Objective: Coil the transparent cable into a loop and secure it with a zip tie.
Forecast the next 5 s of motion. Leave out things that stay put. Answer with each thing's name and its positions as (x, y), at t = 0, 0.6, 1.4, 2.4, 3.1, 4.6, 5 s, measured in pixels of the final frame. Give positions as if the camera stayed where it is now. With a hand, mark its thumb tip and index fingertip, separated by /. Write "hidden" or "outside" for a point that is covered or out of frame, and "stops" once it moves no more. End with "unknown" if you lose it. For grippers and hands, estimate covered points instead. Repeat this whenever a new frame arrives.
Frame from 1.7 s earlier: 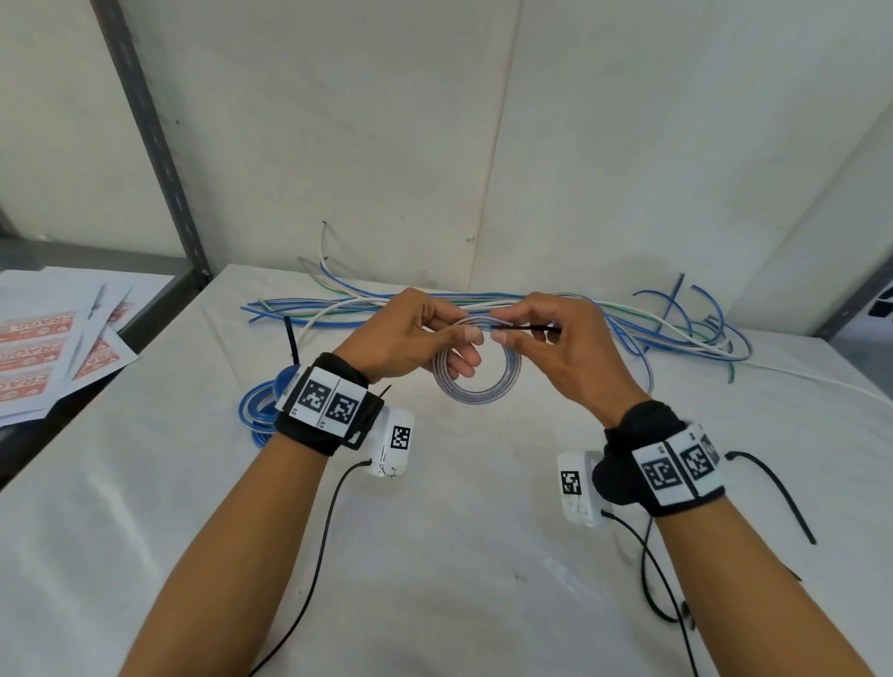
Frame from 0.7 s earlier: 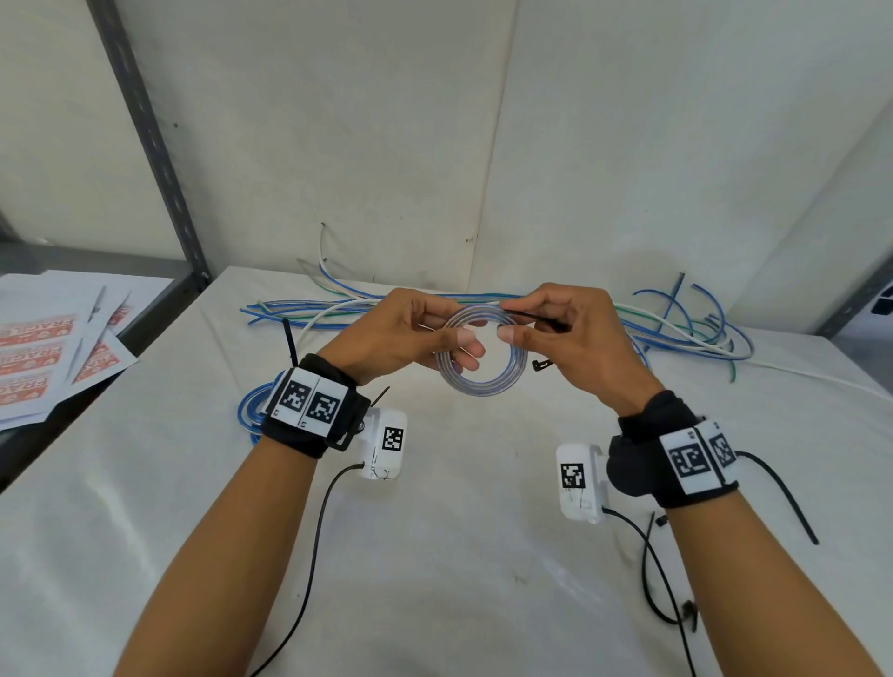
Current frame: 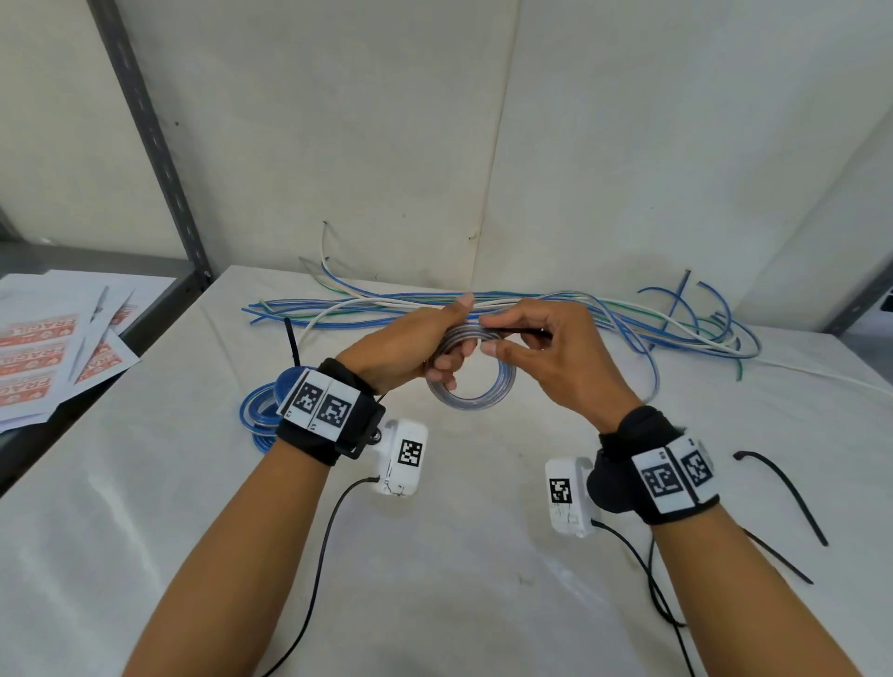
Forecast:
transparent coiled cable: (473, 367) (469, 358) (462, 334) (471, 328) (460, 338) (477, 332) (507, 365)
black zip tie: (534, 332) (546, 354) (532, 335) (524, 340) (512, 299) (497, 304) (522, 301)
left hand: (473, 294)/(468, 356) (464, 303)/(460, 337) (441, 283)/(439, 312) (444, 272)/(458, 310) (445, 284)/(443, 319) (481, 288)/(486, 300) (505, 311)/(504, 333)
right hand: (487, 346)/(487, 328) (536, 287)/(510, 303) (485, 331)/(485, 329) (475, 340)/(497, 327) (526, 269)/(512, 258) (506, 282)/(499, 276) (533, 251)/(529, 246)

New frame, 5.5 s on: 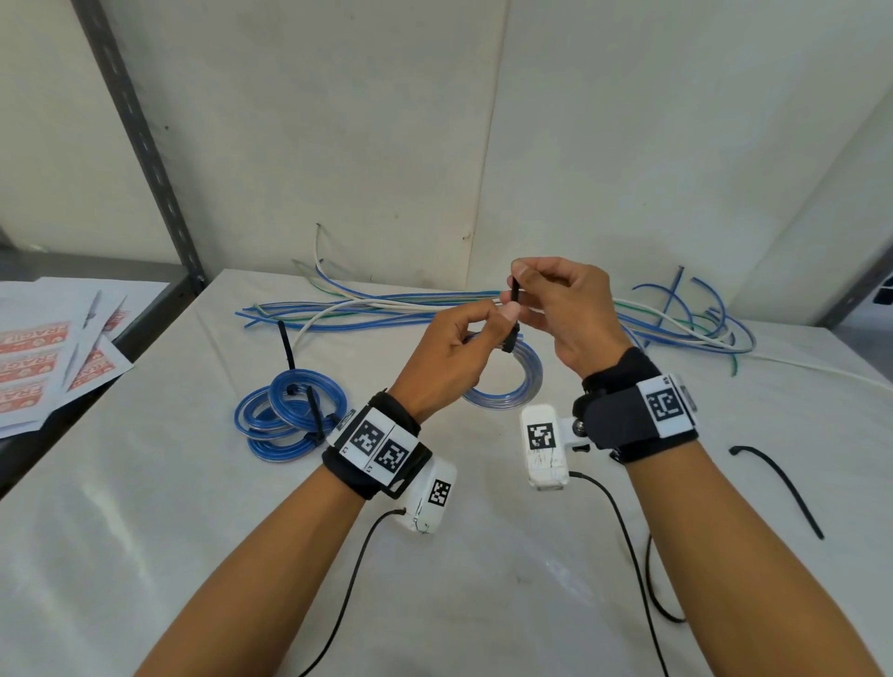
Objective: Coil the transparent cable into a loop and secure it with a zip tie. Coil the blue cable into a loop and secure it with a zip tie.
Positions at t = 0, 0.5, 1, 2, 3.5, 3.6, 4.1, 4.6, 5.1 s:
transparent coiled cable: (505, 373) (497, 376) (489, 388) (373, 442) (398, 420) stops
black zip tie: (513, 310) (515, 306) (506, 322) (369, 453) (381, 436) (381, 436) (381, 436) hidden hidden
blue cable: (460, 295) (460, 295) (460, 295) (460, 295) (504, 219) (499, 207) (472, 155) (453, 241) (463, 311)
left hand: (507, 302)/(511, 337) (508, 322)/(495, 355) (504, 339)/(490, 368) (320, 339)/(365, 327) (314, 129)/(307, 180) (300, 129)/(295, 179) (381, 199)/(378, 231) (413, 244)/(431, 257) (458, 279)/(453, 306)
right hand: (518, 266)/(514, 268) (540, 256)/(534, 253) (526, 269)/(522, 266) (380, 435)/(370, 427) (564, 291)/(574, 300) (561, 281)/(570, 293) (500, 233)/(487, 242) (474, 273)/(463, 280) (471, 314)/(484, 297)

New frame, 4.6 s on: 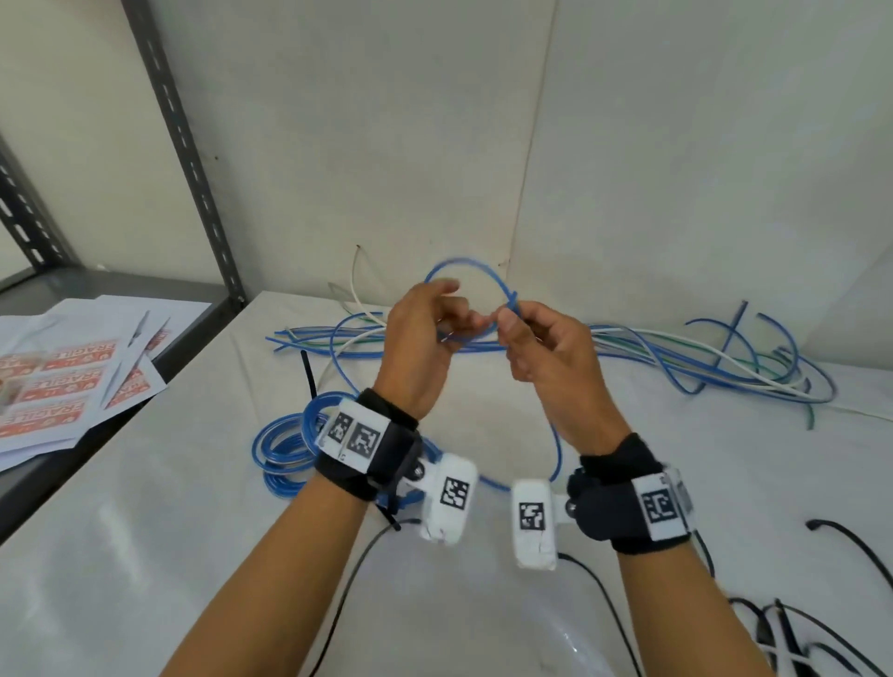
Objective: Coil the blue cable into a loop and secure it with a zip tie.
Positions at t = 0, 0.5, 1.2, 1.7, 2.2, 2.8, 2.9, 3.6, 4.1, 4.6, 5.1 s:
blue cable: (467, 296) (481, 373) (480, 360) (478, 382) (492, 379) (487, 352) (492, 370) (488, 352) (471, 315) (480, 357) (485, 361)
left hand: (438, 279)/(457, 294) (486, 318)/(480, 346) (478, 337)/(473, 339) (486, 324)/(480, 373) (489, 332)/(484, 379) (478, 307)/(477, 347) (486, 333)/(484, 364) (468, 297)/(481, 339) (435, 259)/(444, 302) (474, 293)/(465, 341) (470, 289)/(473, 341)
right hand: (504, 313)/(491, 320) (498, 357)/(514, 338) (502, 338)/(503, 331) (492, 352)/(498, 352) (497, 340)/(498, 341) (510, 325)/(513, 322) (505, 343)/(506, 341) (516, 319)/(513, 313) (508, 314)/(509, 298) (506, 327)/(490, 314) (511, 324)/(499, 311)

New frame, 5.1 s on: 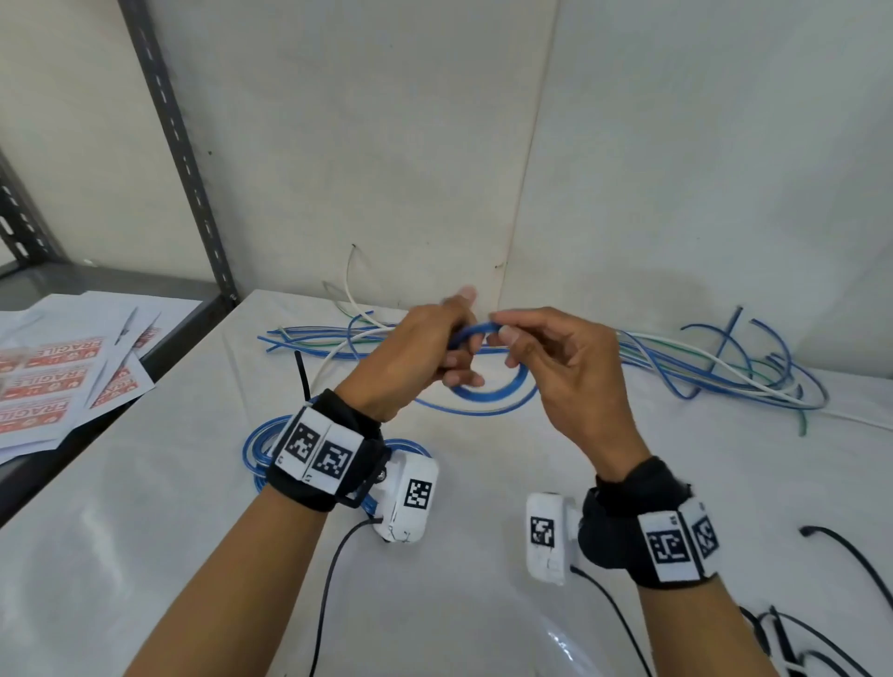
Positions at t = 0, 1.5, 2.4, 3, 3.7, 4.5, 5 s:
blue cable: (487, 363) (484, 330) (499, 364) (484, 332) (473, 316) (493, 358) (489, 323)
left hand: (469, 290)/(472, 343) (441, 267)/(465, 317) (488, 292)/(484, 347) (450, 260)/(466, 317) (442, 257)/(455, 307) (486, 335)/(486, 332) (458, 297)/(466, 295)
right hand: (511, 326)/(499, 312) (526, 307)/(514, 279) (527, 325)/(508, 307) (527, 311)/(525, 283) (511, 314)/(516, 301) (527, 325)/(523, 315) (537, 309)/(533, 286)

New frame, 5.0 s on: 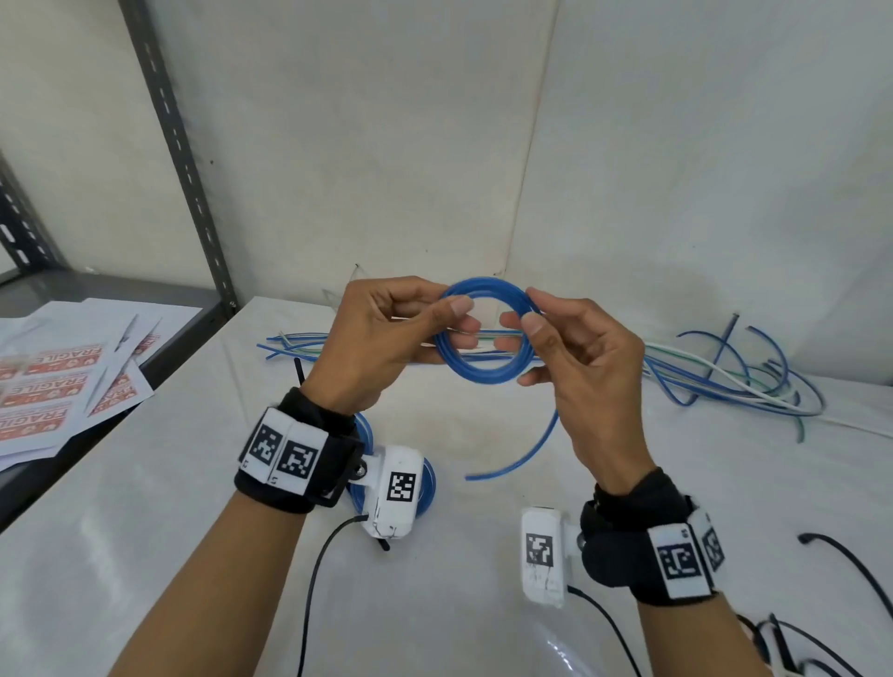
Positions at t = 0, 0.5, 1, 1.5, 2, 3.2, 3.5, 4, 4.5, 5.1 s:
blue cable: (487, 331) (495, 392) (500, 321) (493, 353) (495, 356) (513, 310) (507, 304) (495, 395) (496, 399) (564, 495)
left hand: (457, 305)/(464, 303) (482, 370)/(483, 366) (468, 314)/(473, 316) (472, 340)/(475, 331) (474, 332)/(478, 329) (475, 306)/(481, 306) (473, 305)/(480, 304) (492, 320)/(491, 386) (493, 338)/(494, 374) (582, 444)/(563, 479)
right hand: (534, 317)/(531, 294) (523, 356)/(511, 344) (551, 313)/(545, 297) (535, 330)/(518, 306) (536, 332)/(523, 301) (561, 317)/(565, 310) (555, 319)/(557, 299) (521, 364)/(504, 347) (520, 368)/(515, 356) (653, 509)/(686, 513)

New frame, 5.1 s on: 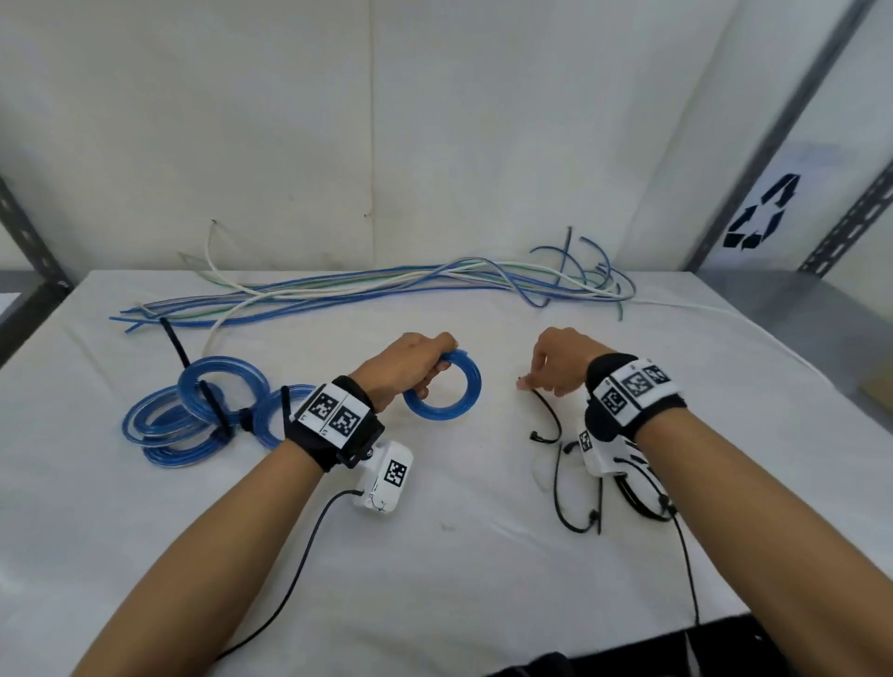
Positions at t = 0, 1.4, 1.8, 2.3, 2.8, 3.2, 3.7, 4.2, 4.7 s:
blue cable: (444, 384) (368, 316) (370, 307) (366, 298) (366, 295) (373, 301) (409, 318) (402, 331) (410, 331)
black zip tie: (553, 416) (384, 267) (388, 252) (372, 285) (372, 280) (377, 285) (411, 254) (409, 259) (418, 267)
left hand: (453, 342)/(440, 370) (353, 273)/(355, 291) (354, 259)/(374, 267) (356, 247)/(379, 247) (359, 243)/(387, 244) (369, 252)/(388, 278) (395, 263)/(424, 279) (400, 273)/(417, 296) (410, 286)/(426, 299)
right hand: (518, 386)/(542, 382) (399, 258)/(386, 263) (405, 239)/(393, 241) (386, 259)/(384, 270) (383, 256)/(380, 273) (382, 246)/(380, 247) (414, 200)/(409, 203) (423, 208)/(416, 209) (432, 222)/(426, 221)

